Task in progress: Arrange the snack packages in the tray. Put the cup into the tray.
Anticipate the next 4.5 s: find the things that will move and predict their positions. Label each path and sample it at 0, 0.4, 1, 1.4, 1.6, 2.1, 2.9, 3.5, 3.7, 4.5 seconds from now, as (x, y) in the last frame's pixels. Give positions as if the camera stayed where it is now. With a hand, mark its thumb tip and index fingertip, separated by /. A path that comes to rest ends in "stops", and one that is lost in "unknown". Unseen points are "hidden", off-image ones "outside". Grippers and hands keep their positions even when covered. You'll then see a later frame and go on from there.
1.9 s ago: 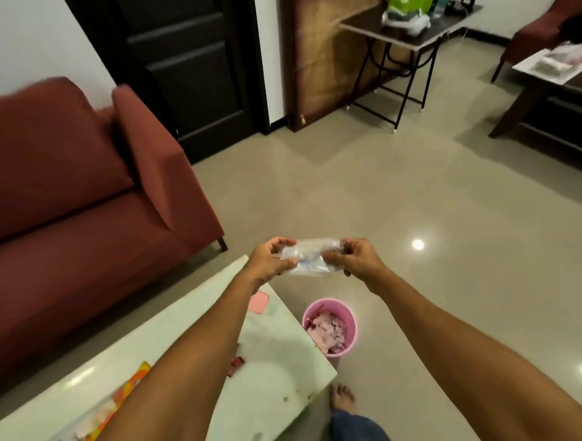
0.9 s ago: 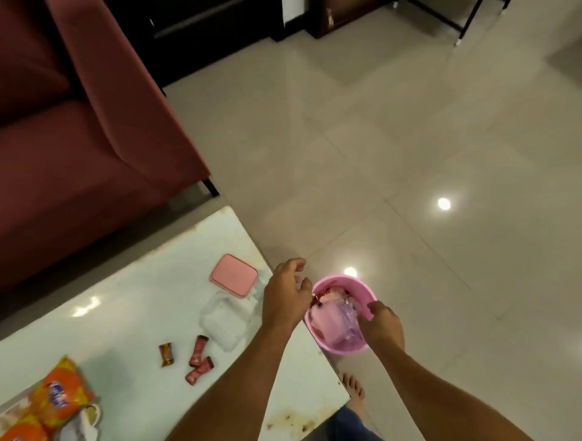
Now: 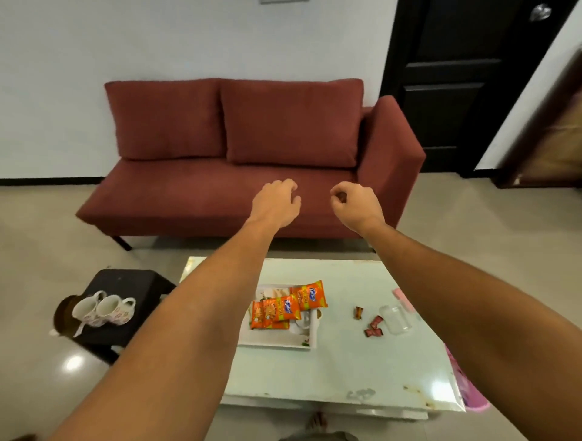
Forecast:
orange snack packet: (283, 307) (283, 307) (283, 307) (282, 310) (280, 309) (298, 320) (301, 321) (285, 315) stops
orange snack packet: (263, 316) (263, 316) (263, 316) (268, 319) (269, 322) (271, 320) (271, 321) (294, 309) stops
left hand: (298, 195)/(295, 185) (257, 220)/(253, 207) (255, 284)/(257, 273) (267, 321)/(268, 299) (272, 327)/(266, 296) (261, 332)/(266, 301) (263, 334)/(265, 303) (289, 332)/(281, 296) (287, 339)/(281, 305) (242, 285)/(240, 265)
right hand: (334, 195)/(329, 193) (286, 205)/(286, 198) (294, 298)/(295, 301) (280, 308)/(297, 308) (278, 309)/(287, 314) (300, 324)/(309, 322) (310, 325)/(326, 325) (292, 304)/(302, 304) (297, 306)/(309, 307) (266, 272)/(272, 266)

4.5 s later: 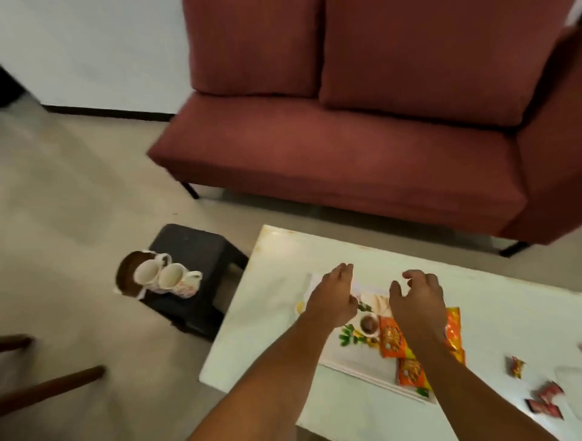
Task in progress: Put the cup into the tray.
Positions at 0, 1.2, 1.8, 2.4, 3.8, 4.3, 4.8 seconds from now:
white floral mug: (179, 280) (193, 280) (207, 286) (215, 278) (379, 299) (372, 298) (374, 298)
white floral mug: (150, 273) (126, 265) (152, 273) (150, 272) (251, 283) (342, 328) (370, 352)
left hand: (351, 297)/(348, 262) (124, 274)/(113, 249) (152, 286)/(137, 256) (155, 278)/(137, 255) (253, 300)/(249, 266) (340, 346)/(347, 304) (363, 364)/(383, 329)
right hand: (395, 286)/(403, 278) (140, 288)/(152, 256) (156, 296)/(171, 261) (166, 285)/(184, 256) (362, 311)/(377, 281) (363, 315)/(375, 289) (383, 363)/(386, 350)

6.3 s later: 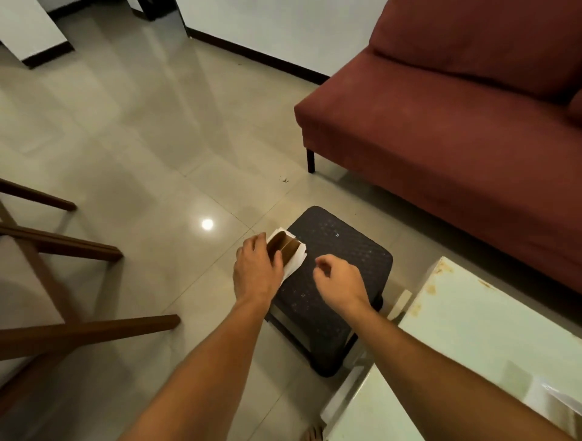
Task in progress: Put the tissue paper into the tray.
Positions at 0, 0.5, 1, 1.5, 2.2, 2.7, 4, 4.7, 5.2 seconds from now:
brown wooden napkin holder: (283, 247) (283, 255) (335, 255) (555, 415) outside outside hidden hidden hidden
white tissue paper: (295, 259) (295, 259) (295, 259) (295, 259) (295, 259) (295, 259) (282, 256) (298, 256) (299, 270)
left hand: (280, 250)/(262, 232) (264, 249)/(266, 251) (329, 250)/(326, 250) outside/(581, 429) outside outside (272, 254)/(255, 242) (287, 267)/(283, 259) (303, 273)/(284, 258)
right hand: (315, 267)/(314, 257) (274, 251)/(277, 262) (346, 250)/(341, 264) outside outside outside (289, 267)/(295, 263) (292, 271)/(296, 271) (304, 273)/(300, 280)

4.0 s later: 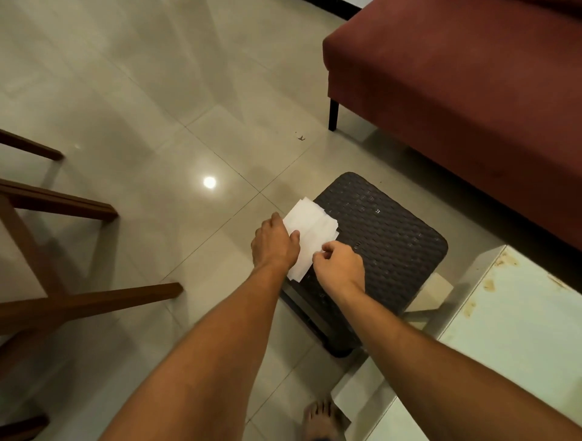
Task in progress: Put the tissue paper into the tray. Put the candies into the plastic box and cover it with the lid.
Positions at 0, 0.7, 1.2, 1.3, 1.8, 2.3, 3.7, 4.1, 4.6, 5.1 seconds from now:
white tissue paper: (308, 234) (329, 235) (328, 251) (329, 255) (444, 280) outside outside outside stops
left hand: (296, 231)/(274, 213) (317, 248)/(311, 238) (335, 256)/(310, 236) (334, 258)/(316, 244) (462, 270)/(454, 275) outside outside outside outside outside
right hand: (320, 249)/(325, 243) (322, 254)/(326, 254) (338, 259)/(332, 266) (340, 258)/(334, 263) (460, 284)/(458, 287) outside outside outside outside outside

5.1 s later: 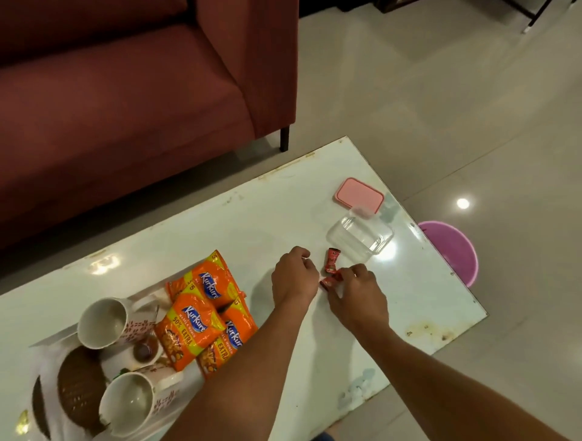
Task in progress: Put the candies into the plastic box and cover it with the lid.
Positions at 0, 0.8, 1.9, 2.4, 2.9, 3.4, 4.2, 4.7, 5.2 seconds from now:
red wrapped candy: (332, 260) (331, 256) (355, 221) (355, 221) (355, 221) (355, 221) hidden hidden hidden
red wrapped candy: (331, 280) (365, 254) (377, 230) (377, 230) (377, 230) (377, 230) hidden hidden hidden
gold wrapped candy: hidden hidden (298, 256) (357, 218) (365, 228) (365, 228) hidden hidden hidden
pink plastic lid: (359, 197) (359, 197) (359, 197) (359, 197) (357, 197) (375, 179) (368, 230) (364, 235) (360, 233)
left hand: (304, 259)/(306, 252) (332, 248)/(321, 245) (303, 254)/(287, 249) (365, 205)/(355, 203) (344, 216)/(334, 215) (335, 215)/(334, 223) (344, 213)/(346, 216) (343, 223)/(337, 220) (342, 222)/(341, 222)
right hand: (329, 284)/(342, 279) (354, 249)/(365, 256) (390, 231)/(390, 218) (373, 229)/(372, 213) (372, 196)/(380, 187) (379, 187)/(386, 186) (363, 250)/(384, 224) (358, 251)/(378, 228) (355, 247)/(371, 227)

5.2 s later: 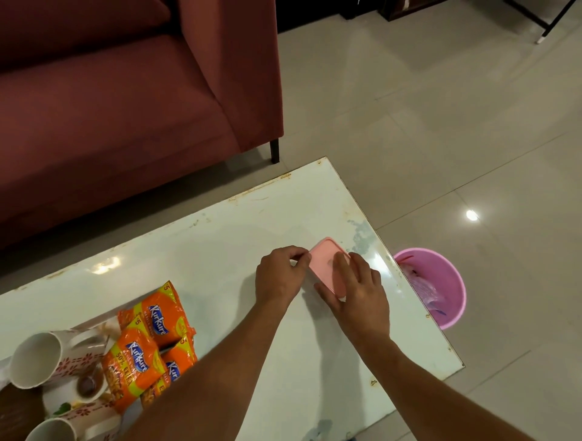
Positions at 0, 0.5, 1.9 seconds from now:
pink plastic lid: (329, 265) (328, 263) (228, 327)
clear plastic box: (327, 272) (324, 269) (199, 351)
left hand: (306, 254)/(307, 254) (307, 254)/(307, 253) (205, 303)/(208, 299)
right hand: (319, 283)/(340, 260) (322, 284)/(339, 259) (245, 330)/(250, 320)

